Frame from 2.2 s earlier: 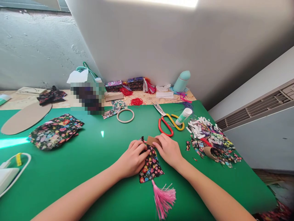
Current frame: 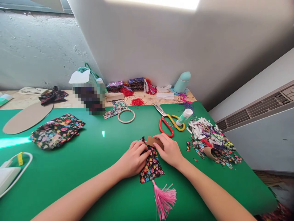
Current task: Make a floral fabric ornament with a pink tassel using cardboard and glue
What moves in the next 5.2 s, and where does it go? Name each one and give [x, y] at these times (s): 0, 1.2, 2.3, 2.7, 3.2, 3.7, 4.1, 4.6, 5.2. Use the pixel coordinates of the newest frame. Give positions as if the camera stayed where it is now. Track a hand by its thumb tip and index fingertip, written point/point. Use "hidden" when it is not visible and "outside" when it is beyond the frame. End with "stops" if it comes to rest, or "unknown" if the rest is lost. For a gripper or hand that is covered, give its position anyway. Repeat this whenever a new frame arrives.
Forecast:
small brown cardboard rectangle: [155, 142] [156, 141] [155, 140] [156, 138] [157, 138] [157, 138] [157, 137] [156, 138] [149, 155]
right hand: [156, 143]/[154, 138] [156, 142]/[154, 137] [156, 142]/[155, 137] [158, 139]/[156, 134] [159, 141]/[156, 134] [159, 141]/[156, 134] [159, 142]/[157, 133] [160, 143]/[156, 133] [149, 162]/[148, 153]

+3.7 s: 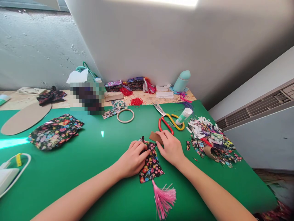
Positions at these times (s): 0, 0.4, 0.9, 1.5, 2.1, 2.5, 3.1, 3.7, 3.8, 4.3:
floral fabric ornament with pink tassel: [150, 163] [150, 163] [150, 163] [149, 166] [148, 162] [148, 159] [148, 158] [149, 160] [150, 160] [154, 149]
small brown cardboard rectangle: [156, 138] [156, 137] [155, 138] [149, 155] [121, 129] stops
left hand: [145, 156]/[151, 153] [144, 156]/[151, 153] [144, 156]/[151, 153] [141, 154]/[146, 153] [123, 131]/[117, 132] [145, 167]/[143, 162] [147, 174]/[147, 161] [148, 176]/[148, 163] [150, 176]/[148, 163] [148, 165]/[146, 160]
right hand: [159, 140]/[156, 133] [158, 141]/[157, 132] [159, 143]/[156, 133] [148, 162]/[147, 153] [147, 172]/[146, 144] [146, 164]/[148, 142] [151, 149]/[151, 142] [149, 149]/[150, 144] [150, 149]/[149, 143] [155, 144]/[156, 142]

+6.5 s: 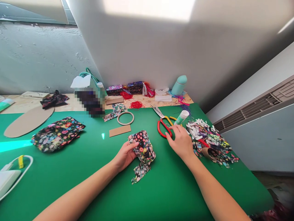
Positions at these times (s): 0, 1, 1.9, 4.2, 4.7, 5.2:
floral fabric ornament with pink tassel: [142, 150] [143, 150] [143, 151] [137, 144] [139, 146] [137, 144]
red and yellow handled scissors: [164, 121] [164, 121] [165, 122] hidden hidden [183, 172]
green and white glue stick: [181, 118] [188, 115] stops
left hand: [140, 143]/[143, 140] [141, 145]/[144, 141] [142, 146]/[144, 141] [137, 140]/[144, 132] [140, 142]/[148, 135] [139, 141]/[145, 132]
right hand: [169, 132]/[170, 129] [184, 119]/[190, 111] [170, 127]/[178, 115] unknown

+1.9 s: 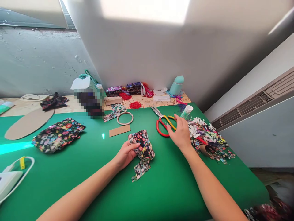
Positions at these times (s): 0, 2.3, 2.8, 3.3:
floral fabric ornament with pink tassel: [142, 149] [136, 142] [138, 145] [137, 143]
red and yellow handled scissors: [164, 121] hidden hidden [180, 168]
left hand: [141, 144]/[143, 140] [136, 138]/[143, 131] [139, 140]/[147, 134] [138, 139]/[144, 131]

